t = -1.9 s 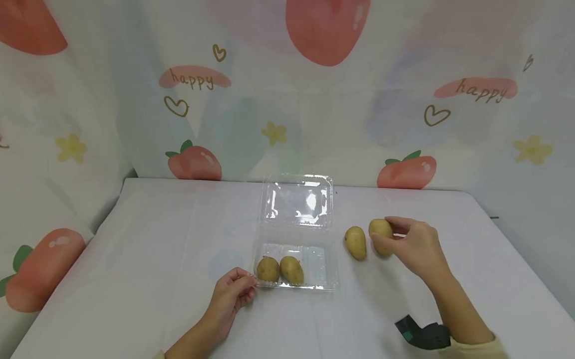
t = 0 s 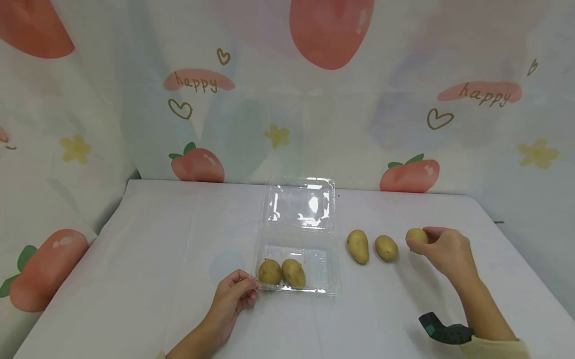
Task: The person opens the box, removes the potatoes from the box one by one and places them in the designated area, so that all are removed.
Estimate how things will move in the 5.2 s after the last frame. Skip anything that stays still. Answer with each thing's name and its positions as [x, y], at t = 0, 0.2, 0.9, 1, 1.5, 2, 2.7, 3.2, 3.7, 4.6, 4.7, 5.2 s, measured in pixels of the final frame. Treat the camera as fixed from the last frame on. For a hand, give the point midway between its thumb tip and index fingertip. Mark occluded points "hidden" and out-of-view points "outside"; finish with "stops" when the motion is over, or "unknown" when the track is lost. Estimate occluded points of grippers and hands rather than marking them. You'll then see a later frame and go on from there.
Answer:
right hand: [425, 235] [425, 237] [424, 243] [424, 243] [424, 247] [424, 248] [423, 244] [402, 236] [369, 243] [318, 259] [316, 260] [305, 265]

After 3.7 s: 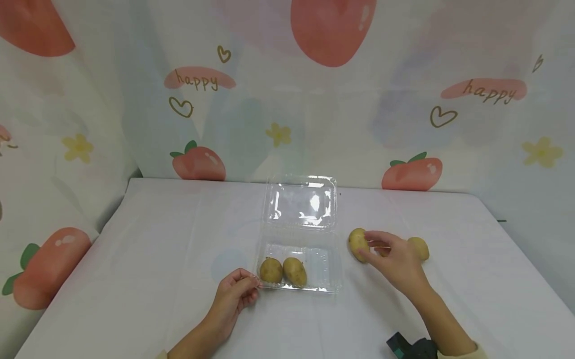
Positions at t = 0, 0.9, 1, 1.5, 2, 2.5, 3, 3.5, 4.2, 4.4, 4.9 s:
oval yellow potato: [295, 271] [295, 271] [295, 271] [295, 271] [294, 270] [294, 269] [295, 264] [303, 255] [325, 248] [331, 246] [347, 246]
right hand: [370, 242] [320, 258] [317, 259] [307, 264] [300, 272] [299, 274] [302, 264] [308, 256] [331, 247] [337, 245] [352, 248]

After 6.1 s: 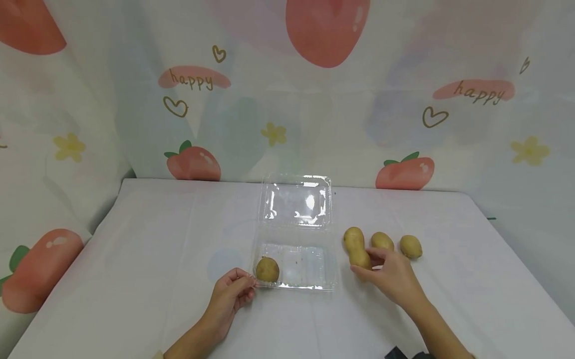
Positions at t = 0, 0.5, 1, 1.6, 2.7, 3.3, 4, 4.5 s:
oval yellow potato: [360, 262] [360, 267] [362, 272] [362, 274] stops
right hand: [367, 260] [367, 265] [368, 270] [369, 274] [376, 262] [352, 251] [322, 255] [306, 259]

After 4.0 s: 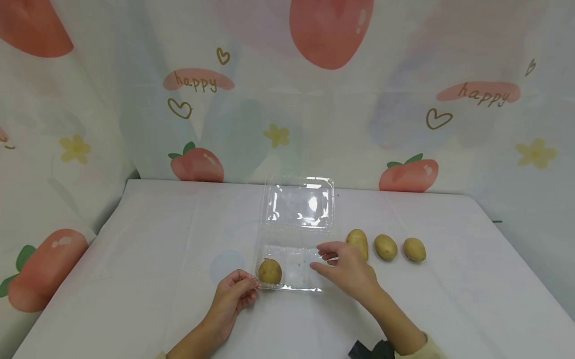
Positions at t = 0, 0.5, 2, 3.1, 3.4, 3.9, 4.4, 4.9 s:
round brownish potato: [270, 271] [270, 271] [269, 272] [272, 266] [285, 251] [310, 243] [332, 241] [356, 243]
right hand: [324, 257] [308, 261] [278, 269] [277, 268] [290, 250] [318, 239] [341, 237] [364, 239]

